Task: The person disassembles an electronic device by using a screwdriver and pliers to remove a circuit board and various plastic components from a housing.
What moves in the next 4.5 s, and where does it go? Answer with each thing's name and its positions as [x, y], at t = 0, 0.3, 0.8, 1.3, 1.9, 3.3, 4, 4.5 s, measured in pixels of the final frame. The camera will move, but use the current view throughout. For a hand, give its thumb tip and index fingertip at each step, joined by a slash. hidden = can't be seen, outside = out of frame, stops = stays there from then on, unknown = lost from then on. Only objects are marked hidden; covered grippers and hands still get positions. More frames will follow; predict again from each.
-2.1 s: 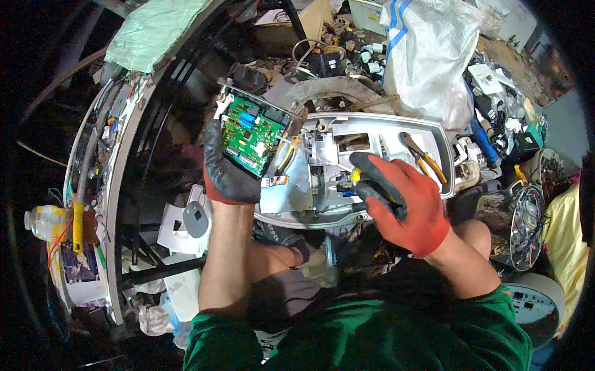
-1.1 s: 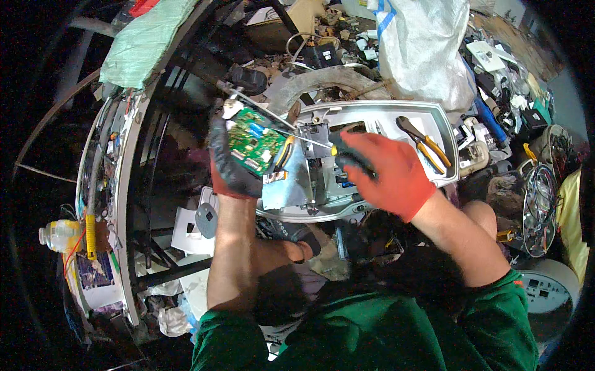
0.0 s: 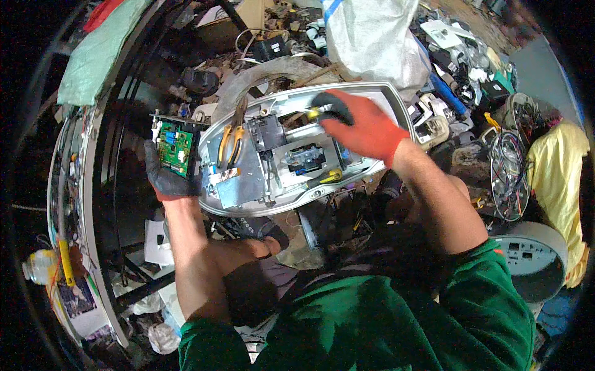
green circuit board module in black and metal frame: [177, 146] [156, 157] [137, 159] [135, 169] [135, 171] [178, 167] [193, 177] [196, 172]
screwdriver with black and yellow handle: [313, 114] [361, 113] [366, 117] stops
screwdriver with black and yellow handle: [318, 181] [318, 181] [318, 181] [318, 181] [318, 181] [265, 180] [287, 191] [289, 192]
left hand: [146, 143]/[162, 126] [130, 154]/[147, 130] [113, 162]/[126, 143] [109, 173]/[121, 154] [120, 164]/[134, 148] [140, 168]/[158, 144] [151, 162]/[180, 139] [153, 170]/[179, 143]
right hand: [325, 122]/[323, 102] [369, 125]/[364, 104] [378, 155]/[365, 146] [338, 191]/[322, 172] [345, 182]/[330, 162] [299, 208]/[286, 168] [318, 210]/[300, 173] [304, 208]/[289, 181]

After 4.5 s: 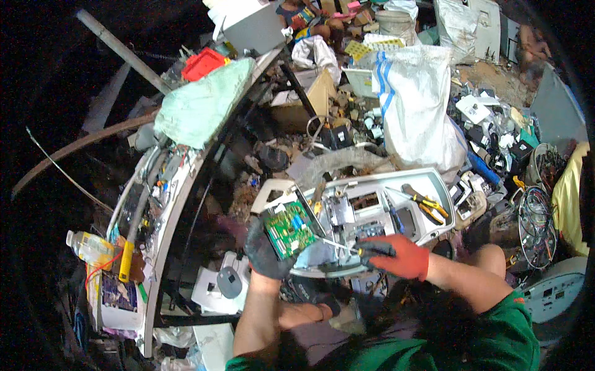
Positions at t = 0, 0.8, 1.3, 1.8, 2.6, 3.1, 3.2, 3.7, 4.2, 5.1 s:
green circuit board module in black and metal frame: [291, 227] [300, 231] [304, 227] [312, 236] [315, 237] [306, 235] [293, 227] [295, 227] stops
screwdriver with black and yellow handle: [359, 252] [362, 257] [359, 251] [362, 257] [354, 261] [357, 262] [368, 257] [345, 272] [351, 268] [354, 267]
left hand: [255, 217]/[280, 202] [267, 205]/[301, 200] [276, 204]/[306, 200] [299, 218]/[314, 216] [300, 231]/[309, 221] [271, 212]/[297, 207] [258, 211]/[286, 203] [260, 211]/[294, 206] stops
right hand: [370, 264]/[359, 245] [369, 267]/[360, 252] [367, 262]/[362, 245] [372, 258]/[366, 253] [363, 272]/[359, 264] [367, 271]/[360, 258] [376, 265]/[369, 259] [358, 283]/[351, 259] [362, 281]/[355, 257] [364, 280]/[360, 257]

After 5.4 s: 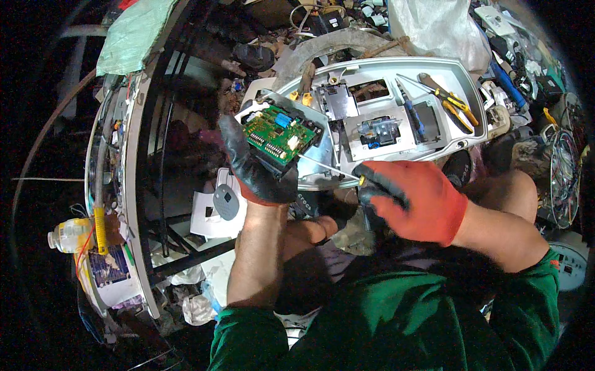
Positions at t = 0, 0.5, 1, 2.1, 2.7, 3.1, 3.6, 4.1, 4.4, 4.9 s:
green circuit board module in black and metal frame: [281, 132] [283, 131] [287, 130] [284, 135] [241, 129] [258, 134] [276, 126] [284, 136] [291, 143] [273, 146]
screwdriver with black and yellow handle: [361, 180] [361, 178] [364, 164] [373, 171] [381, 165] [359, 187] [359, 175] [359, 183] [370, 183] [371, 185]
left hand: [225, 121]/[266, 101] [237, 130]/[265, 104] [248, 118]/[276, 105] [297, 160]/[297, 124] [217, 156]/[205, 111] [242, 155]/[221, 119] [320, 169]/[203, 114] [310, 154]/[237, 105] [310, 166]/[258, 108] [301, 169]/[206, 118]
right hand: [380, 202]/[368, 166] [377, 198]/[368, 166] [385, 182]/[370, 163] [393, 176]/[378, 156] [400, 183]/[381, 155] [381, 209]/[363, 179] [376, 196]/[364, 163] [378, 210]/[364, 172] [389, 199]/[377, 176] [397, 207]/[383, 190]

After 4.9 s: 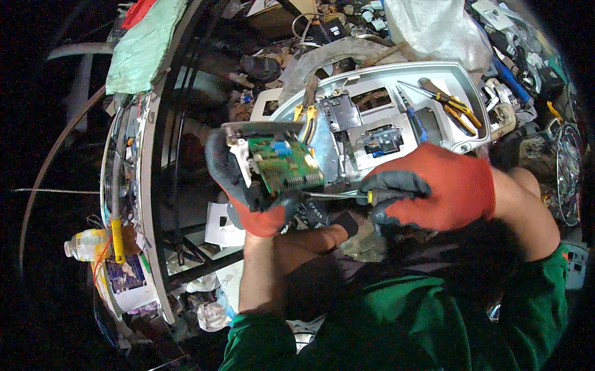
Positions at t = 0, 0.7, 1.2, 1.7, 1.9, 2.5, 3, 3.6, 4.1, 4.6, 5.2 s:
green circuit board module in black and metal frame: [277, 162] [310, 148] [335, 132] [342, 135] [343, 133] [331, 127] [302, 120] [295, 116] [281, 113] [278, 113] [302, 124]
screwdriver with black and yellow handle: [369, 197] [374, 137] [396, 112] [394, 102] [396, 102] [391, 103] [380, 165] [367, 158] [362, 154] [358, 148] [370, 144]
left hand: [304, 183]/[214, 138] [289, 200]/[293, 134] [247, 167]/[273, 118] [314, 165]/[299, 124] [313, 173]/[304, 135] [284, 138]/[305, 123] [265, 137]/[282, 122] [281, 140]/[279, 125] [279, 137]/[264, 127] [294, 142]/[284, 130] [309, 143]/[304, 130]
right hand: [394, 217]/[381, 201] [367, 169]/[355, 129] [395, 140]/[376, 105] [393, 127]/[375, 99] [392, 121]/[375, 100] [405, 121]/[387, 88] [400, 184]/[382, 153] [390, 181]/[376, 158] [378, 172]/[363, 150] [372, 164]/[361, 141] [381, 153]/[376, 142]

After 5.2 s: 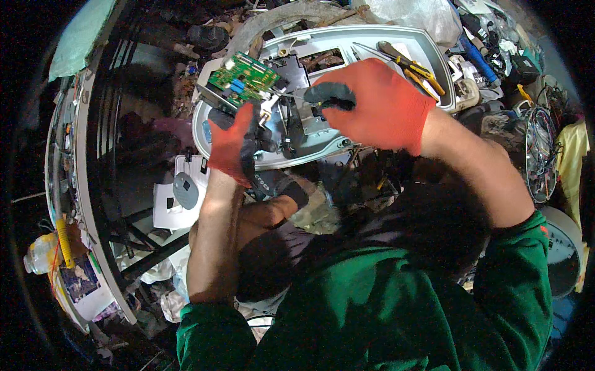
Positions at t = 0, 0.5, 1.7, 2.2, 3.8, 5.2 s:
green circuit board module in black and metal frame: [242, 85] [236, 79] [239, 85] [238, 86] [247, 84] [237, 74]
screwdriver with black and yellow handle: [318, 102] [316, 100] [334, 124] [345, 115] [310, 133] [291, 114]
left hand: [249, 106]/[244, 92] [244, 105]/[250, 100] [209, 116]/[218, 89] [197, 100]/[222, 74] [237, 122]/[226, 77] [241, 98]/[236, 75]
right hand: [332, 111]/[326, 100] [328, 119]/[318, 99] [345, 146]/[332, 105] [353, 130]/[336, 99] [342, 158]/[315, 124] [318, 141]/[304, 110]

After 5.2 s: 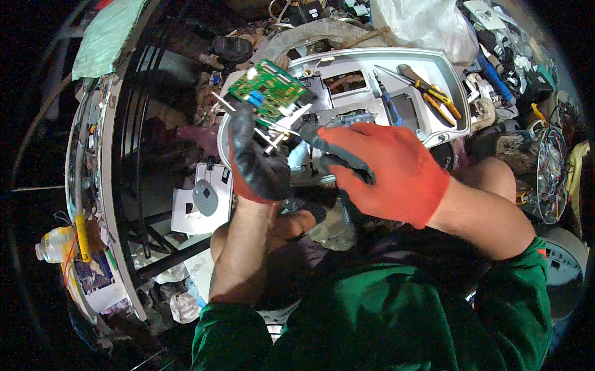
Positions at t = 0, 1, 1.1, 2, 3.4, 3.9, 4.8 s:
green circuit board module in black and metal frame: [266, 97] [267, 103] [267, 104] [288, 109] [292, 114] [330, 139] [297, 122]
screwdriver with black and yellow handle: [316, 141] [324, 146] [323, 148] [385, 103] [372, 111] [379, 120] [399, 89]
left hand: [269, 121]/[264, 97] [228, 126]/[250, 98] [222, 126]/[248, 97] [292, 164]/[258, 102] [275, 143]/[270, 114] [304, 142]/[331, 134] [236, 118]/[290, 89]
right hand: [340, 167]/[328, 137] [355, 177]/[337, 144] [353, 176]/[336, 141] [361, 127]/[350, 82] [362, 119]/[358, 75] [361, 136]/[346, 102] [375, 98]/[363, 72]

